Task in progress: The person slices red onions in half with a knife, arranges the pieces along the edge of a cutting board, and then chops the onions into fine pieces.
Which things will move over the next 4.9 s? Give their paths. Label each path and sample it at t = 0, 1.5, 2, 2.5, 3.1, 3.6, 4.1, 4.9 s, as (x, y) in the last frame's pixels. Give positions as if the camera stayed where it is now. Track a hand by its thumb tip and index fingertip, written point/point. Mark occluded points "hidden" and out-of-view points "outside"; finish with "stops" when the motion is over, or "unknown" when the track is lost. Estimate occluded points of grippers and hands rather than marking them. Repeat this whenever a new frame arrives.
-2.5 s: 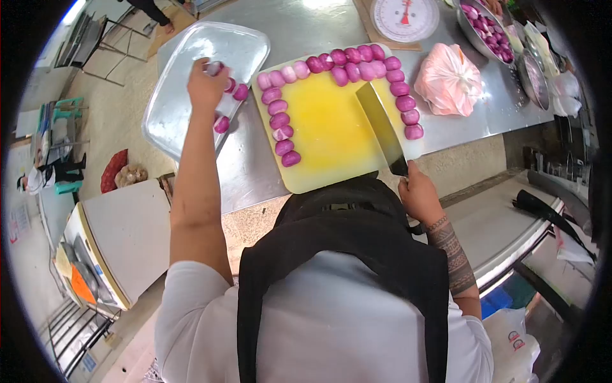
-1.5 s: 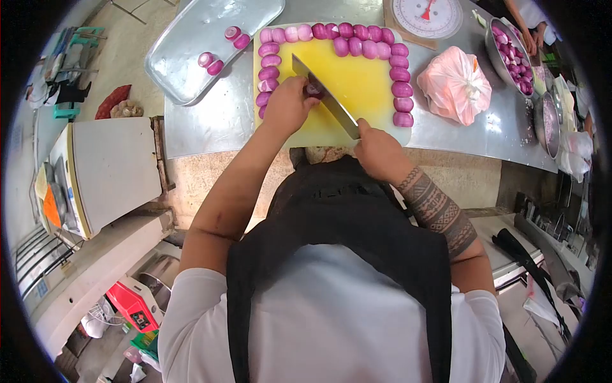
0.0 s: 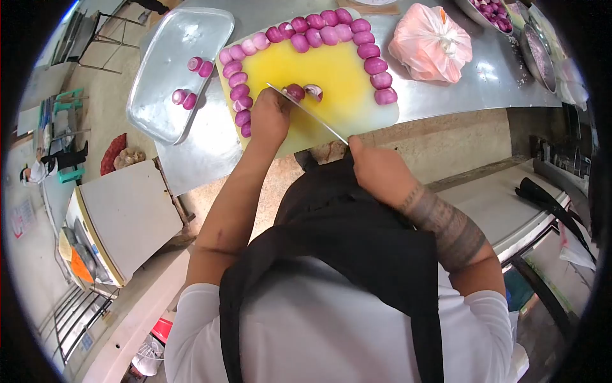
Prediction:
cleaver knife: (311, 116) (359, 110) (346, 115) (334, 113) (322, 115) (321, 122) (367, 110) (359, 105)
dark peeled red onion: (294, 93) (286, 49) stops
dark red onion half: (314, 92) (314, 92) (298, 97) (303, 94) (304, 93) (303, 92) (306, 93) (270, 61)
left hand: (289, 104)/(283, 96) (292, 54)/(280, 38) (297, 107)/(287, 90) (304, 101)/(299, 91) (303, 104)/(296, 97) (295, 105)/(289, 102) (317, 100)/(305, 79) (280, 65)/(270, 53)
right hand: (360, 159)/(358, 151) (388, 167)/(393, 156) (385, 164)/(387, 153) (381, 161)/(380, 148) (372, 163)/(368, 153) (367, 166)/(367, 160) (401, 170)/(406, 162) (388, 162)/(391, 148)

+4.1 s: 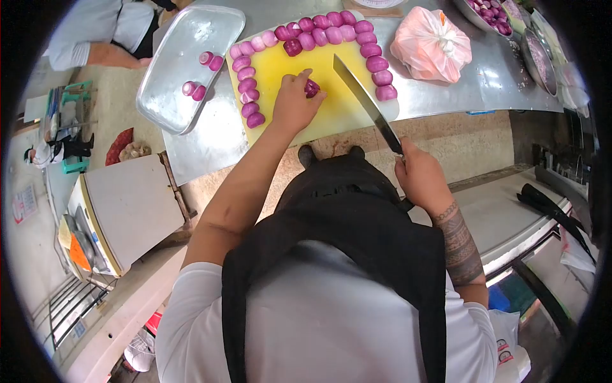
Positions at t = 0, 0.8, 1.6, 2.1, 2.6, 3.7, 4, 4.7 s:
cleaver knife: (367, 102) (361, 100) (361, 99) (360, 96) (355, 93) (343, 109) (331, 113) (337, 119)
dark red onion half: (311, 88) (277, 58) (280, 53) stops
peeled red onion: (199, 93) (199, 93) (199, 93) (199, 93) (199, 93) (298, 97) (300, 94) (307, 94)
left hand: (321, 94)/(310, 74) (287, 61)/(277, 50) (290, 57)/(279, 43) (308, 125)/(305, 124) (233, 151)/(230, 147) (301, 108)/(296, 87) (303, 109)/(296, 90) (309, 101)/(305, 85)
right hand: (400, 161)/(405, 153) (388, 155)/(391, 142) (387, 154)/(393, 142) (390, 146)/(392, 130) (389, 133)/(394, 128) (366, 162)/(372, 148) (363, 168)/(367, 156) (364, 169)/(367, 160)

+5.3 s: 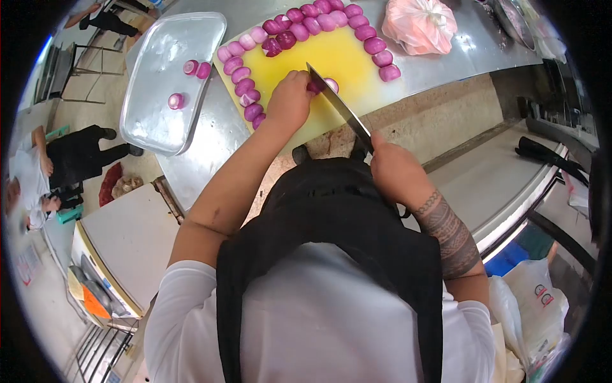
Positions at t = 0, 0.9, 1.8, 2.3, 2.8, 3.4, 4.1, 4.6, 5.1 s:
cleaver knife: (340, 106) (333, 106) (376, 82) (396, 53) (441, 35) (455, 36) (475, 30) stops
peeled red onion: (315, 87) (312, 84) (258, 54) stops
red onion half: (330, 86) (330, 86) (330, 86) (331, 80) (350, 70) stops
left hand: (312, 93)/(308, 84) (307, 94)/(301, 87) (264, 60)/(254, 42) (345, 83)/(330, 74) (417, 43)/(410, 45) (476, 43)/(474, 48) (490, 41)/(486, 45) stops
right hand: (378, 155)/(377, 148) (374, 156)/(374, 149) (409, 135)/(410, 123) (445, 89)/(441, 80) (480, 67)/(474, 58) (493, 71)/(487, 62) (507, 71)/(503, 61) stops

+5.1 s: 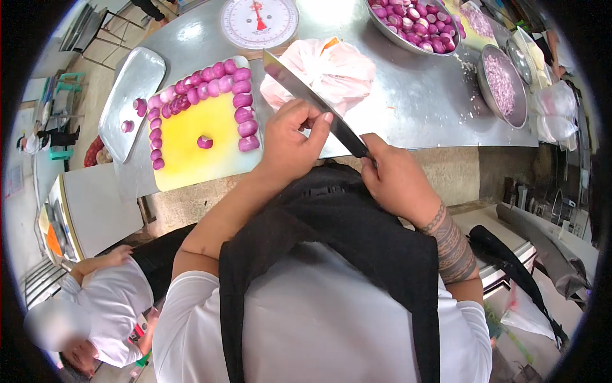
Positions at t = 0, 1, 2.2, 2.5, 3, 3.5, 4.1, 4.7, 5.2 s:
cleaver knife: (316, 102) (209, 154) (178, 167) (173, 167) (218, 165) (212, 159) (206, 164) (193, 172) (203, 177)
red onion half: (205, 143) (182, 141) (183, 142) (185, 141) (163, 129) stops
peeled red onion: (139, 103) (139, 103) (139, 103) (139, 103) (139, 103) (137, 104) (186, 158) stops
left hand: (328, 117)/(318, 124) (186, 148)/(180, 137) (179, 148)/(177, 143) (182, 148)/(178, 143) (167, 135)/(163, 123) (140, 100)/(136, 97) (187, 166)/(186, 151) (186, 166)/(181, 156) (190, 161)/(187, 147)
right hand: (366, 163)/(366, 148) (230, 196)/(234, 189) (196, 209)/(198, 202) (191, 210)/(194, 204) (230, 212)/(235, 201) (226, 206)/(230, 198) (222, 210)/(226, 203) (212, 214)/(215, 208) (218, 224)/(221, 216)

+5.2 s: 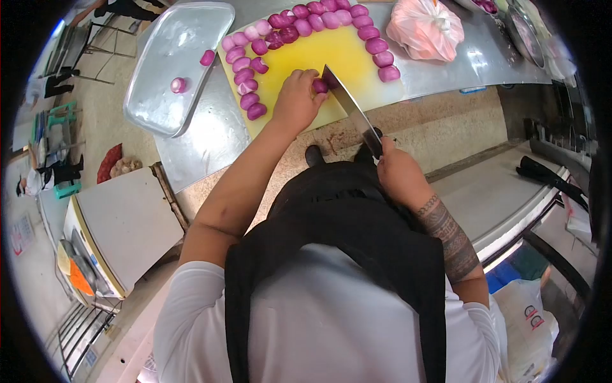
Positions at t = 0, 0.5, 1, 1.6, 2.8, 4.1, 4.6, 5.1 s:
cleaver knife: (352, 108) (349, 108) (340, 110) (355, 111) (355, 109) (336, 111) (372, 99) (369, 97)
peeled red onion: (319, 86) (321, 87) (316, 88) (319, 86) (271, 58) stops
red onion half: hidden (333, 86) (333, 86) hidden (316, 90) (317, 87) (314, 74) (283, 54)
left hand: (322, 94)/(317, 76) (320, 95)/(315, 83) (318, 94)/(312, 86) (322, 95)/(312, 82) (321, 99)/(315, 85) (317, 99)/(311, 94) (319, 78)/(311, 66) (240, 48)/(223, 36)
right hand: (384, 160)/(386, 151) (383, 159)/(385, 150) (372, 162)/(373, 152) (389, 170)/(392, 157) (384, 159)/(388, 153) (369, 164)/(371, 155) (397, 154)/(400, 142) (393, 149)/(396, 137)

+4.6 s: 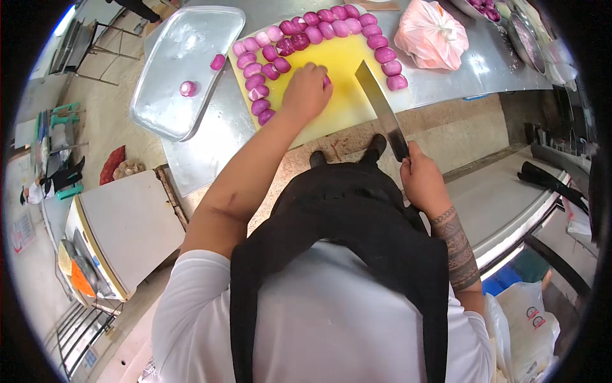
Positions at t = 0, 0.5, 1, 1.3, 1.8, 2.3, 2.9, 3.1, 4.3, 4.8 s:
cleaver knife: (382, 108) (378, 106) (373, 101) (363, 108) (351, 113) (362, 115) (354, 113) (355, 118) (387, 109) (373, 112)
red onion half: (325, 81) (294, 61) stops
peeled red onion: (188, 89) (188, 89) (285, 86) (328, 99) (331, 99) (335, 97) (332, 96) (333, 96) (307, 56) (307, 56)
red onion half: hidden hidden hidden hidden hidden (356, 89) (356, 89) (356, 89) (356, 89) (337, 82)
left hand: (329, 86)/(322, 73) (252, 54)/(235, 41) (292, 91)/(280, 75) (335, 112)/(321, 90) (332, 110)/(325, 96) (331, 104)/(329, 92) (331, 104)/(327, 97) (332, 104)/(326, 99) (349, 85)/(342, 67) (328, 80)/(321, 77)
right hand: (405, 162)/(408, 150) (401, 157)/(404, 145) (398, 150)/(401, 140) (396, 163)/(399, 154) (383, 160)/(384, 153) (394, 169)/(396, 158) (393, 166)/(391, 157) (394, 169)/(392, 161) (409, 159)/(412, 148) (400, 160)/(404, 153)

